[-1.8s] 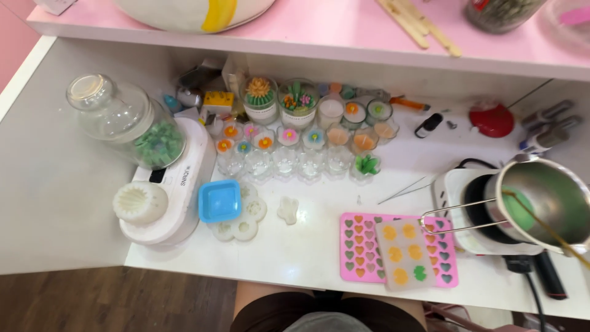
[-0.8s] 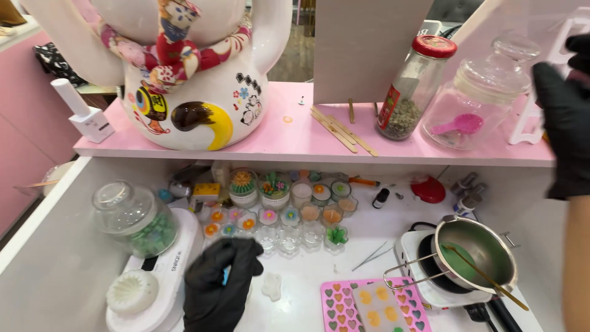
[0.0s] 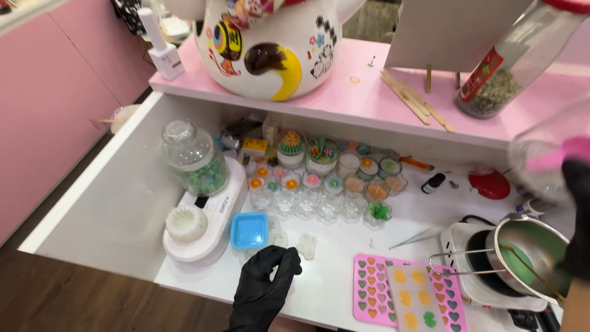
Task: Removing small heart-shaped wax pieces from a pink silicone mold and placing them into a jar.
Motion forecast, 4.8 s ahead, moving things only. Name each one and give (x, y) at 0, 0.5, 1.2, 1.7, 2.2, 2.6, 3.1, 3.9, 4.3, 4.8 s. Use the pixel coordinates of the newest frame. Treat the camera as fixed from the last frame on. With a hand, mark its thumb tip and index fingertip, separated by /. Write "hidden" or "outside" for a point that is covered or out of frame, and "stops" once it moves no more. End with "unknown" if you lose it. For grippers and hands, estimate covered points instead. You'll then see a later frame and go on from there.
clear glass jar: (553, 159) (344, 277) (333, 245) (333, 244) (339, 241) (339, 240) (345, 235) stops
glass jar lid with knob: (421, 207) (345, 260) (340, 228) (339, 233) (386, 194) (420, 201) (408, 205) stops
white silicone flower mold: (415, 298) (415, 298) (415, 298) (415, 298) (415, 298) (415, 298) (415, 298) (418, 281) (413, 288) (380, 302)
yellow wax flower: (424, 297) (424, 297) (424, 297) (424, 297) (424, 297) (424, 297) (424, 297) (424, 297) (424, 285) (385, 305)
yellow wax flower: (418, 276) (418, 276) (418, 276) (418, 276) (418, 276) (418, 276) (418, 276) (418, 276) (420, 263) (381, 279)
yellow wax flower: (405, 298) (405, 298) (405, 298) (405, 298) (405, 298) (405, 298) (405, 298) (405, 298) (403, 288) (386, 294)
green wax flower: (430, 319) (430, 319) (430, 319) (430, 319) (430, 319) (430, 319) (430, 319) (430, 319) (426, 313) (410, 320)
left hand: (294, 258)/(296, 264) (335, 305)/(315, 255) (343, 272)/(315, 224) (347, 266)/(326, 219) (347, 270)/(323, 220) (350, 269)/(323, 219) (339, 276)/(318, 236) (413, 320)/(413, 250) (419, 326)/(417, 257) (398, 318)/(393, 283)
right hand: (485, 244)/(537, 203) (330, 320)/(369, 272) (322, 253)/(348, 210) (322, 251)/(331, 219) (362, 197)/(400, 182) (403, 196)/(435, 189) (393, 205)/(422, 189) (447, 311)/(451, 296) (433, 312)/(429, 297) outside/(387, 318)

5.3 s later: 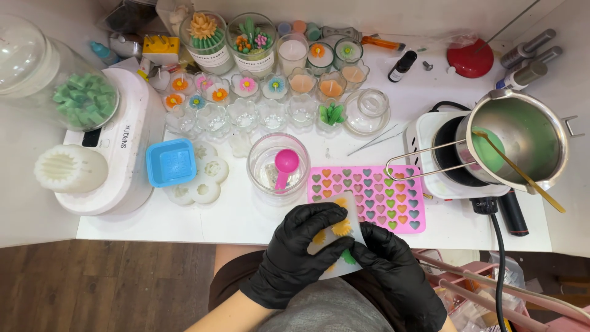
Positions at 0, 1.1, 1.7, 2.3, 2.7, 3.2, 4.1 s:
white silicone flower mold: (334, 234) (350, 215) (356, 226) (352, 232) (340, 233) (345, 221) (342, 247)
yellow wax flower: (341, 227) (273, 170) (265, 183) stops
yellow wax flower: hidden (340, 187) (345, 196) (335, 201) (320, 203) (280, 168) (257, 175)
yellow wax flower: (339, 204) (366, 189) (371, 199) (366, 206) (353, 201) (352, 190) (341, 209)
yellow wax flower: (319, 236) (341, 212) (345, 227) (339, 235) (329, 234) (335, 224) (328, 249)
yellow wax flower: hidden (341, 238) (340, 251) (343, 260) (334, 261) (345, 250) (346, 278)
green wax flower: (348, 255) (364, 239) (364, 251) (362, 254) (360, 257) (368, 244) (371, 261)
left hand: (346, 245)/(341, 213) (270, 181)/(268, 168) (342, 220)/(341, 188) (339, 217)/(335, 194) (318, 215)/(314, 189) (271, 173)/(271, 157) (334, 225)/(339, 197)
right hand: (360, 253)/(356, 233) (373, 232)/(363, 211) (368, 250)/(360, 219) (375, 256)/(365, 224) (369, 258)/(363, 224) (372, 238)/(368, 210) (384, 242)/(377, 217)

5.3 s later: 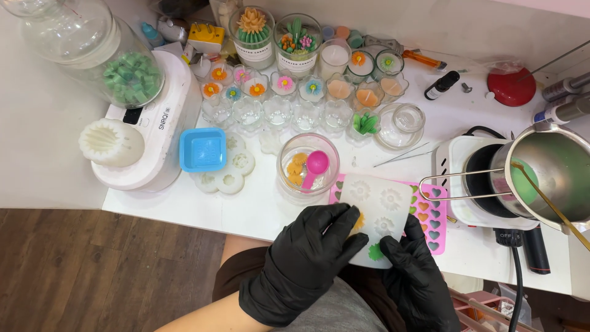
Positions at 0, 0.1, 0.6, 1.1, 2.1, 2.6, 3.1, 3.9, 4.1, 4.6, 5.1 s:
white silicone flower mold: (372, 219) (377, 217) (374, 217) (374, 197) (401, 188) (399, 186) (422, 209) (405, 196) (375, 171) (336, 153) (324, 152)
yellow wax flower: (358, 221) (357, 216) (348, 207) (311, 160) (290, 161) hidden hidden hidden hidden hidden hidden
yellow wax flower: hidden hidden (343, 240) (346, 212) (353, 197) (320, 164) (300, 160) stops
green wax flower: (376, 251) (375, 248) (369, 250) (368, 229) (372, 226) (380, 222) (392, 261) (391, 243) (369, 215) (346, 191) (351, 180)
left hand: (359, 242)/(354, 212) (360, 239)/(352, 203) (354, 223)/(351, 194) (317, 176)/(312, 150) (356, 213)/(347, 177) (318, 177)/(315, 151) (385, 204)/(392, 190) (380, 202)/(383, 191) (359, 193)/(360, 174) (332, 181)/(326, 157) (329, 184)/(317, 164)
right hand: (388, 243)/(393, 206) (389, 245)/(400, 206) (385, 247)/(395, 209) (385, 227)/(395, 194) (393, 224)/(394, 197) (396, 223)/(407, 188) (418, 258)/(441, 211) (416, 245)/(428, 205) (404, 219)/(424, 184) (343, 210)/(363, 173) (354, 192)/(360, 167)

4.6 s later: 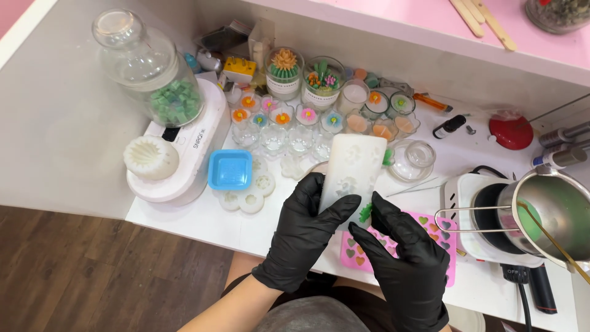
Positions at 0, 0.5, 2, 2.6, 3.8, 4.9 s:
white silicone flower mold: (352, 180) (342, 179) (187, 190) (234, 167) (229, 167) (229, 167)
pink silicone heart mold: (399, 243) (399, 243) (399, 243) (399, 243) (392, 244) (385, 244)
green wax flower: (366, 213) (364, 206) (354, 146) stops
left hand: (354, 203)/(348, 181) (350, 205)/(339, 187) (156, 198)/(158, 188) (225, 176)/(203, 156) (341, 240)/(333, 238) (382, 249)/(389, 230)
right hand: (359, 232)/(379, 199) (368, 217)/(373, 194) (390, 170)/(391, 160) (412, 231)/(416, 221) (398, 281)/(396, 266) (425, 257)/(422, 245)

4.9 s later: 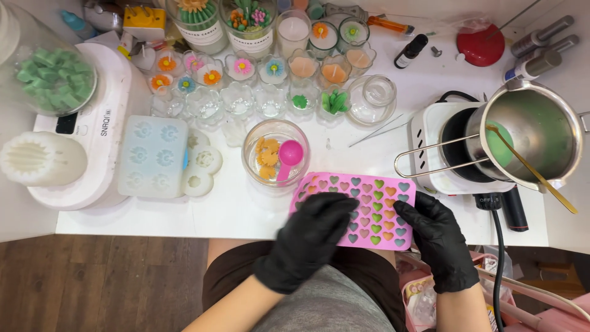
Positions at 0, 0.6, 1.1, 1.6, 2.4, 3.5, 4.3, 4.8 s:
pink silicone heart mold: (352, 210) (350, 210) (352, 206) (353, 205) (348, 205) (361, 195) stops
small orange wax heart: (391, 191) (389, 187) (380, 183) (375, 183) (306, 148) stops
small orange wax heart: (390, 203) hidden hidden (390, 199) hidden (397, 189) (398, 186) (353, 169)
small orange wax heart: (389, 214) (390, 215) (386, 212) (391, 212) hidden hidden (400, 206) (396, 206)
left hand: (347, 221)/(351, 201) (392, 202)/(391, 176) (387, 192)/(388, 176) (382, 192)/(385, 173) (443, 176)/(458, 131) (406, 205)/(402, 178) (393, 197)/(396, 180) (350, 183)/(352, 158)
right hand: (401, 209)/(399, 195) (399, 209)/(395, 191) (398, 210)/(390, 190) (405, 209)/(396, 189) (402, 222)/(404, 199) (405, 213)/(398, 191) (410, 217)/(403, 196) (408, 218)/(405, 195)

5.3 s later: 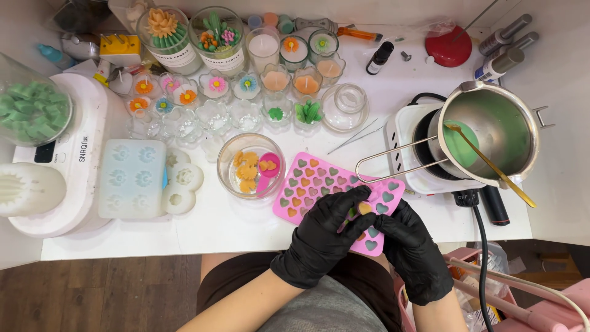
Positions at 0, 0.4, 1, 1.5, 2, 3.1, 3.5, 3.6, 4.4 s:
small orange wax heart: (364, 208) (312, 182) hidden hidden hidden hidden hidden hidden hidden
small orange wax heart: (368, 222) (367, 222) (366, 223) (367, 215) (268, 162) hidden hidden hidden hidden
small orange wax heart: (366, 234) (364, 234) hidden hidden (360, 222) (368, 217) (366, 206) (357, 201) hidden
left hand: (370, 221)/(366, 191) (323, 196)/(313, 170) (376, 235)/(370, 204) (370, 226)/(367, 197) (275, 175)/(265, 149) (372, 229)/(367, 202) (370, 218)/(365, 195) (360, 210)/(353, 187) (377, 191)/(393, 158)

